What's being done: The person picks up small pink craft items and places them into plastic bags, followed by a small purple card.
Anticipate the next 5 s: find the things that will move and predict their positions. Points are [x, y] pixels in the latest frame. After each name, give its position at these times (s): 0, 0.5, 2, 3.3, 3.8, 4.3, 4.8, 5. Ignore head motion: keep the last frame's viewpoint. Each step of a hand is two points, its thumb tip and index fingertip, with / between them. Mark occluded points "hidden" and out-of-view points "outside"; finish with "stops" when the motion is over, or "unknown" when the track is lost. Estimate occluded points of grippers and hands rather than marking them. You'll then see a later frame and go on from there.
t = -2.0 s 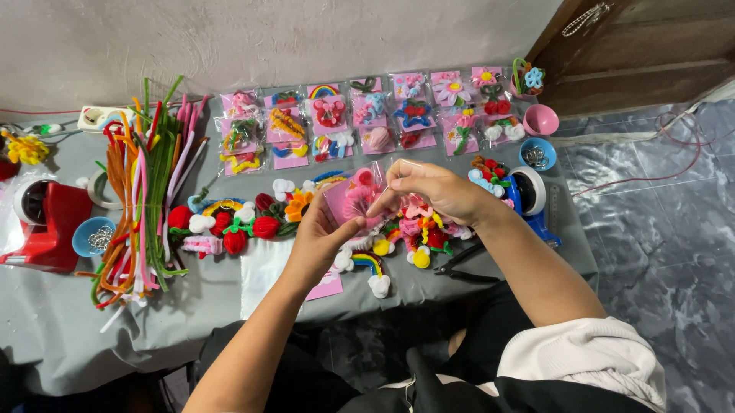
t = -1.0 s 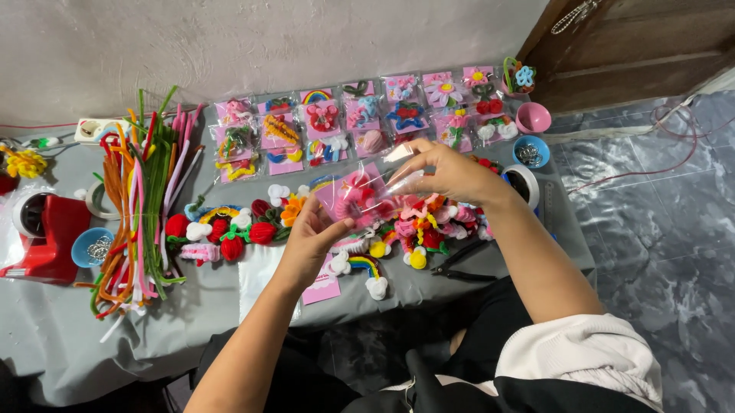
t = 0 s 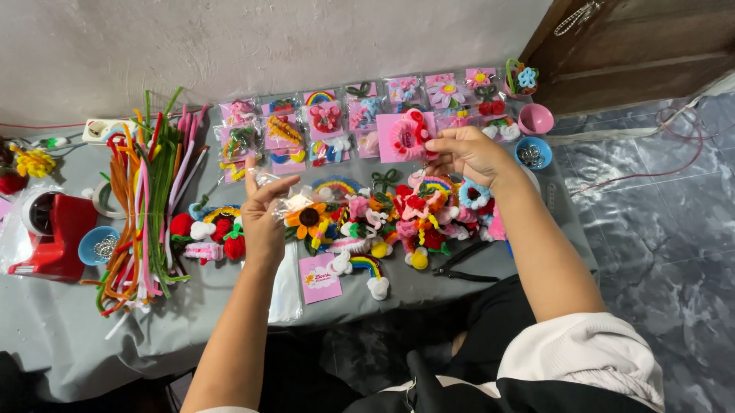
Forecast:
pink pipe-cleaner ring keychain with red bow: [408, 134] [377, 157] [405, 166] [382, 212] [360, 225] [359, 230] [366, 191] [360, 199]
pink-purple logo card: [405, 137] [368, 157] [397, 166] [378, 209] [356, 227] [354, 236] [360, 192] [355, 200]
small clear plastic bag: [281, 197] [313, 204] [349, 226] [360, 240] [358, 236] [355, 233] [362, 187] [359, 193]
left hand: [290, 195]/[297, 172] [317, 208]/[333, 189] [349, 234]/[352, 228] [341, 246]/[354, 230] [358, 237]/[355, 233] [356, 217]/[356, 219] [352, 208]/[352, 198] [355, 210]/[354, 199]
right hand: [431, 145]/[433, 148] [397, 166]/[386, 167] [428, 171]/[427, 173] [410, 207]/[408, 209] [383, 228]/[381, 227] [372, 233]/[374, 220] [384, 175]/[383, 171] [383, 181]/[379, 188]

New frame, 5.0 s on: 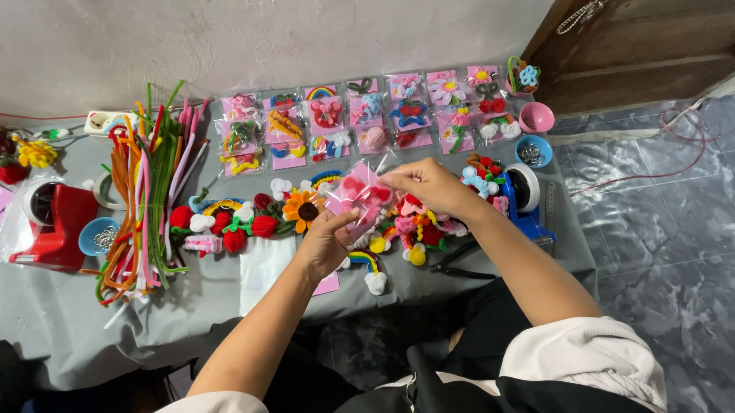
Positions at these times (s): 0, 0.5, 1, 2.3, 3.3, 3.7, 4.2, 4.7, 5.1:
left hand: [358, 208]/[357, 198] [353, 211]/[353, 196] [358, 212]/[354, 197] [356, 207]/[354, 199] [352, 213]/[354, 208] [365, 208]/[364, 200] [352, 206]/[349, 198] [350, 200]/[346, 190] [350, 204]/[346, 188]
right hand: [386, 180]/[382, 187] [394, 187]/[380, 189] [390, 198]/[390, 191] [388, 194]/[390, 187] [399, 177]/[398, 176] [391, 191]/[393, 190] [400, 197]/[403, 193] [396, 190]/[392, 182] [397, 193]/[390, 184]

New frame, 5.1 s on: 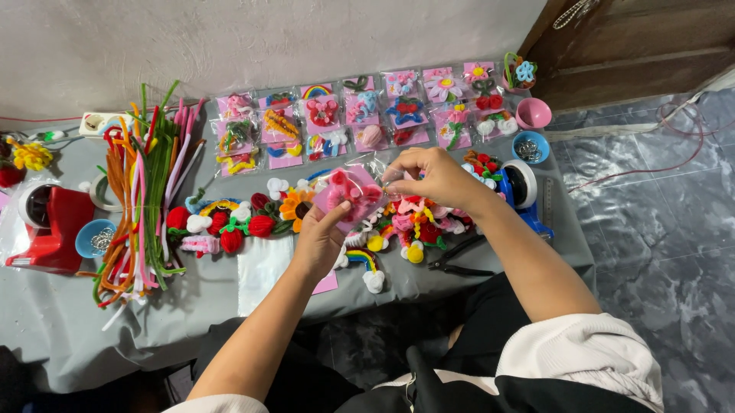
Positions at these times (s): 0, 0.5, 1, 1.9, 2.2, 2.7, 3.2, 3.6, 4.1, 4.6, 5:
pink pipe-cleaner ring keychain with red bow: [353, 194] [369, 179] [385, 184] [358, 225] [358, 230] [361, 238] [358, 235] [353, 236] stops
pink-purple logo card: [347, 198] [327, 215] [270, 262] stops
small clear plastic bag: [354, 190] [332, 209] [268, 261] stops
left hand: [347, 203]/[342, 187] [310, 204]/[315, 208] [261, 249]/[239, 242] [371, 217]/[364, 203] [372, 224]/[367, 215] [377, 239]/[373, 228] [369, 227]/[366, 227] [382, 236]/[377, 224] [380, 241]/[375, 234] [379, 239]/[377, 228] [382, 250]/[378, 237]
right hand: [393, 192]/[386, 183] [397, 139]/[400, 136] [406, 139]/[409, 138] [400, 188]/[400, 176] [392, 204]/[391, 195] [382, 213]/[377, 216] [382, 216]/[379, 215] stops

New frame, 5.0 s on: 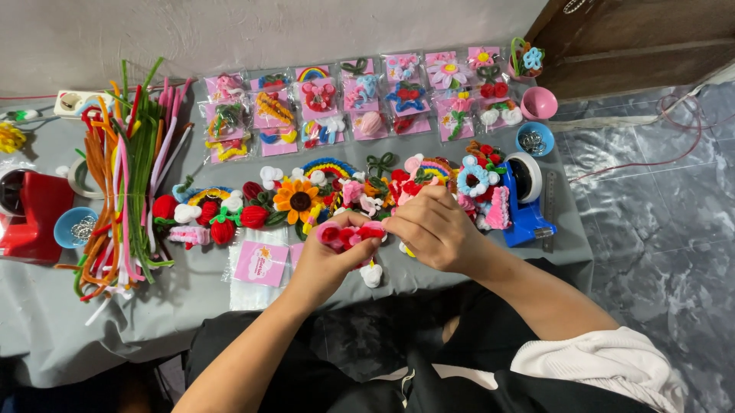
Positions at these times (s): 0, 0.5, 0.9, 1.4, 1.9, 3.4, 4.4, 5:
pink pipe-cleaner ring keychain with red bow: [354, 240] [364, 245] [361, 234] [354, 221] [362, 219] [369, 201] [379, 187] [386, 136]
pink-purple logo card: [261, 263] [261, 263] [261, 263] [261, 263] [261, 263] [265, 271] [264, 272] [351, 235]
small clear plastic bag: [260, 262] [260, 262] [260, 262] [260, 262] [260, 262] [270, 270] [280, 269] [350, 225]
left hand: [381, 249]/[376, 234] [389, 257]/[385, 243] [381, 251]/[378, 233] [376, 229]/[365, 209] [363, 224]/[360, 216] [295, 248]/[299, 250] [292, 257]/[293, 253] [320, 199]/[324, 198]
right hand: [389, 220]/[384, 220] [385, 225]/[377, 225] [387, 216]/[375, 216] [377, 221]/[376, 222] [374, 220]/[371, 207] [389, 198]/[390, 193] [401, 184]/[402, 179] [416, 133]/[419, 127]

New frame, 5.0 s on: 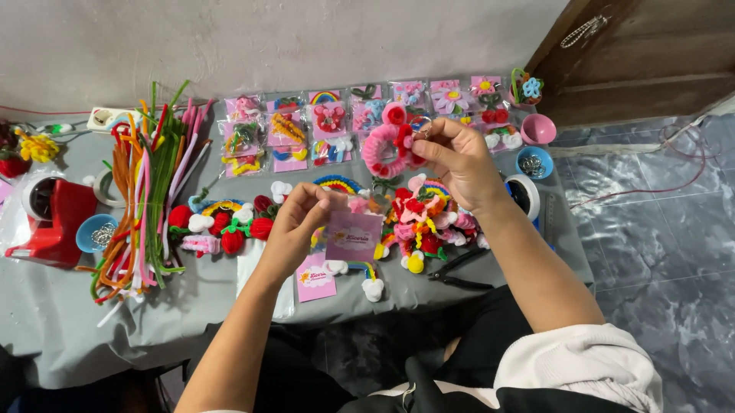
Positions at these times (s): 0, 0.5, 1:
pink pipe-cleaner ring keychain with red bow: [388, 145] [384, 157] [375, 233]
pink-purple logo card: [354, 235] [345, 247] [331, 249]
small clear plastic bag: [353, 226] [345, 237] [332, 236]
left hand: [325, 202]/[329, 201] [321, 200]/[321, 200] [317, 195]/[316, 194]
right hand: [415, 141]/[419, 136] [407, 159]/[411, 149] [390, 223]/[372, 194]

